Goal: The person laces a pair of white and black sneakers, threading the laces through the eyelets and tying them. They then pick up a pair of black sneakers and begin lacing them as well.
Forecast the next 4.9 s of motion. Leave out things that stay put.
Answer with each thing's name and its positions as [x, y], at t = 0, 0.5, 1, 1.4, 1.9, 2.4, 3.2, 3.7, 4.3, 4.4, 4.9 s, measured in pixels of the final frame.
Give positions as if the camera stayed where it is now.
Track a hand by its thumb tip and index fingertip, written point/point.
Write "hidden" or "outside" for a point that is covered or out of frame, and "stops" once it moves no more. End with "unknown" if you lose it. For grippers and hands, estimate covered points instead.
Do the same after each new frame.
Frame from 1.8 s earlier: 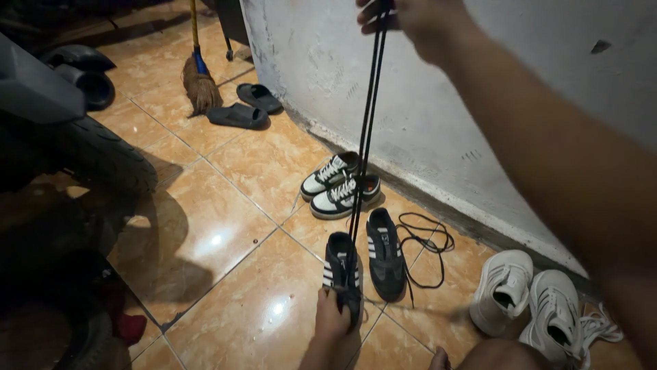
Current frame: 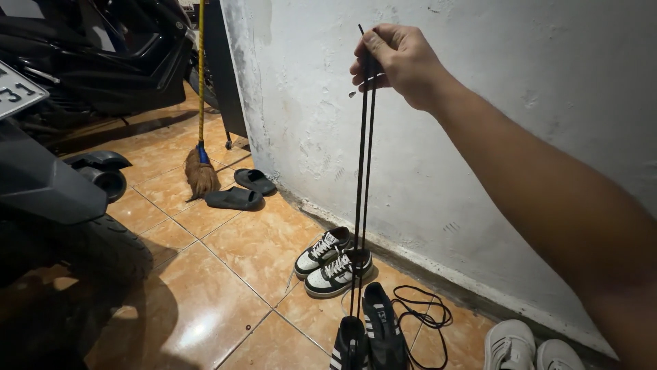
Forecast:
black sneaker with white stripes: hidden [356, 349] outside outside outside outside outside outside outside outside [341, 359]
black shoelace: [363, 180] [385, 166] [377, 182] [374, 197] [382, 196] [372, 202] [350, 209] [358, 268] [344, 324] [344, 329] [325, 314]
right hand: [368, 34]/[361, 54] outside/[388, 5] [373, 40]/[360, 59] [389, 29]/[366, 41] [397, 23]/[370, 37] [380, 67]/[372, 100] [365, 209]/[361, 213] [364, 254]/[358, 256] [353, 354]/[349, 338] [353, 367]/[351, 355] [338, 351]/[347, 357]

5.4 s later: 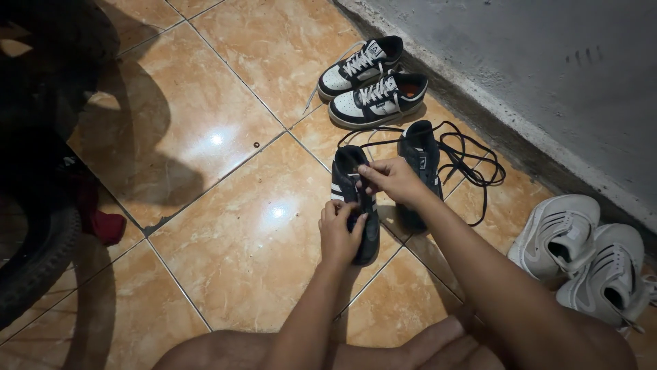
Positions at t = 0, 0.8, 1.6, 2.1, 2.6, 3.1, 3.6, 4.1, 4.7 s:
black sneaker with white stripes: [354, 201] [354, 203] [362, 203] [362, 203] [362, 203] [352, 203] [362, 184] [358, 183] [355, 181]
black shoelace: [354, 164] [373, 169] [362, 165] [358, 168] [343, 170] [329, 184] [334, 178] [329, 182] [328, 203]
left hand: [365, 217]/[355, 206] [360, 210]/[354, 194] [341, 201]/[350, 202] [332, 210]/[318, 205] [332, 163]/[348, 170] [324, 183]/[334, 187] [347, 197]/[347, 197] [348, 207]/[349, 211] [328, 183]/[335, 192]
right hand: [361, 169]/[360, 178] [382, 111]/[365, 105] [404, 78]/[392, 86] [485, 6]/[465, 18] [352, 195]/[348, 199] [358, 188]/[375, 185] [375, 175]/[380, 175] [365, 202]/[376, 196] [373, 183]/[362, 184]

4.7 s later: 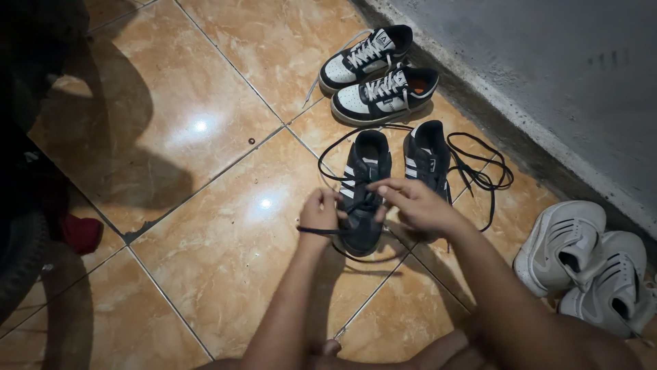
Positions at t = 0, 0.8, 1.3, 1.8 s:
black shoelace: [331, 211] [305, 202] [325, 201] [329, 194]
left hand: [330, 189]/[337, 199] [208, 165]/[211, 170] [356, 213]/[354, 210] [374, 231]/[373, 234]
right hand: [382, 193]/[368, 192] [371, 210]/[372, 193] [371, 201]/[372, 188] [367, 198]/[367, 198]

